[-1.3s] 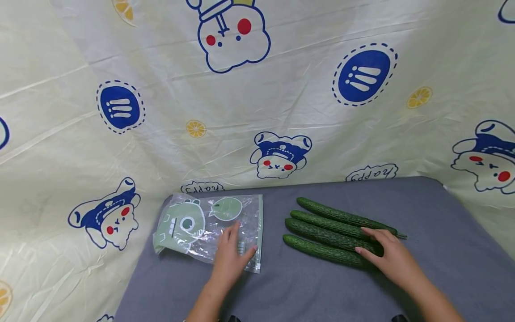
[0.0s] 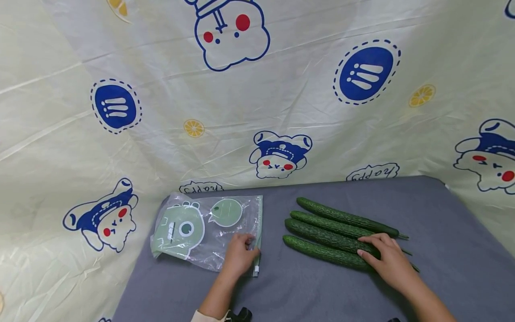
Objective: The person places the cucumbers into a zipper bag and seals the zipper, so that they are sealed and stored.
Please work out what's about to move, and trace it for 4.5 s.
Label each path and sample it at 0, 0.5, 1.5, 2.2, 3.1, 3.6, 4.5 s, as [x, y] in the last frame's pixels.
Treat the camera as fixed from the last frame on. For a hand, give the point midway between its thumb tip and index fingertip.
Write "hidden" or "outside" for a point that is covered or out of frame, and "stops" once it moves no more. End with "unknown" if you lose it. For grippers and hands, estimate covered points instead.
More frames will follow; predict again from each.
clear zipper bag with green cartoon print: [209, 232] [209, 233] [213, 238] [215, 240] [217, 242] [220, 243] [224, 245]
thick dark green cucumber: [336, 240] [336, 240] [328, 240] [318, 245] [300, 248] [286, 249] [276, 249]
left hand: [265, 243] [258, 239] [263, 242] [266, 241] [275, 243] [278, 244] [282, 244]
right hand: [363, 245] [363, 243] [354, 240] [342, 245] [320, 246] [308, 245] [292, 245]

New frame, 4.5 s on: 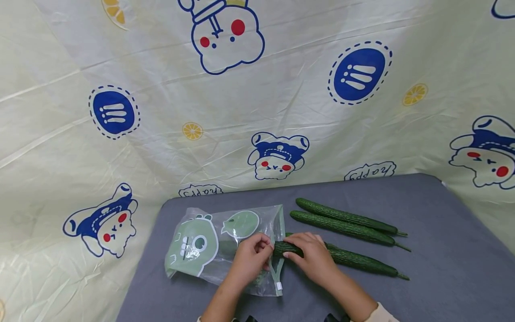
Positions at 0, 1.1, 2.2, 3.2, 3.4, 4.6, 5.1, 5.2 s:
thick dark green cucumber: [276, 250] [271, 261] [245, 252] [230, 252] [230, 252] [227, 257] stops
right hand: [292, 245] [300, 261] [295, 248] [275, 246] [277, 248] [285, 236] [298, 224] [302, 222]

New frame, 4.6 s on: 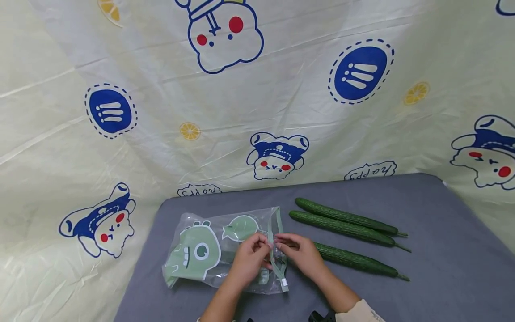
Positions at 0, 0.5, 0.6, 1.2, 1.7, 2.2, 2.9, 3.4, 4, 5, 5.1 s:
long green cucumber: [340, 257] [340, 257] [340, 257] [340, 257] [340, 257] [340, 257] [336, 260] [336, 260] [336, 257] [323, 261] [323, 261]
right hand: [284, 237] [297, 225] [301, 223] [322, 229] [342, 238] [356, 245] [361, 255] [360, 258] [361, 257] [348, 254] [348, 253]

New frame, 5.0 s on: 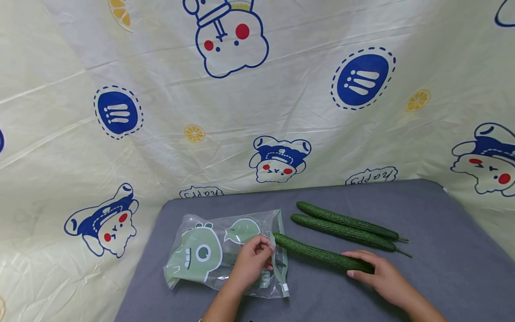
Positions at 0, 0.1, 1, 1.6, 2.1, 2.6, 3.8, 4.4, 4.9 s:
long green cucumber: [327, 259] [327, 259] [318, 260] [300, 257] [287, 256] [285, 256] [283, 254] [265, 250] [258, 250]
right hand: [349, 258] [349, 257] [344, 260] [330, 255] [317, 254] [319, 256] [316, 247] [299, 245] [296, 247]

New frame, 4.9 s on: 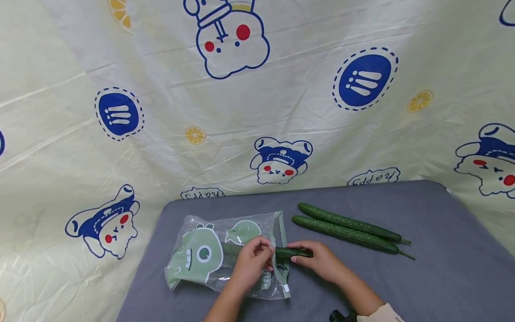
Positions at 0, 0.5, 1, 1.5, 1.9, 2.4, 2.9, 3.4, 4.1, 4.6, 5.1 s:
long green cucumber: [259, 251] [252, 251] [241, 250] [234, 251] [231, 252] stops
right hand: [297, 249] [301, 246] [291, 245] [280, 242] [275, 247] [276, 249] [284, 241] [302, 232] [334, 223] [354, 221] [367, 225]

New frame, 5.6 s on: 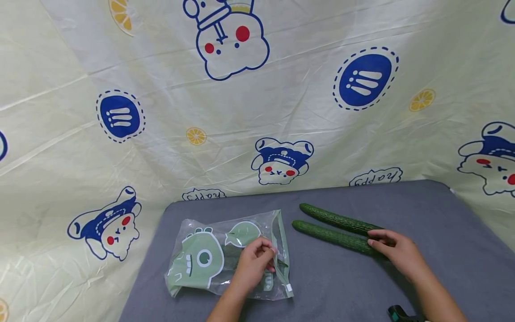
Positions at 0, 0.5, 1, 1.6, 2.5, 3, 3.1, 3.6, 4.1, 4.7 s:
slender green cucumber: [345, 241] [345, 240] [346, 239] [345, 242] [325, 251] [312, 251] [309, 252] [297, 252] [288, 250] [277, 247]
right hand: [373, 235] [373, 240] [374, 241] [374, 243] [354, 249] [341, 250] [338, 250] [329, 251] [320, 249] [305, 244]

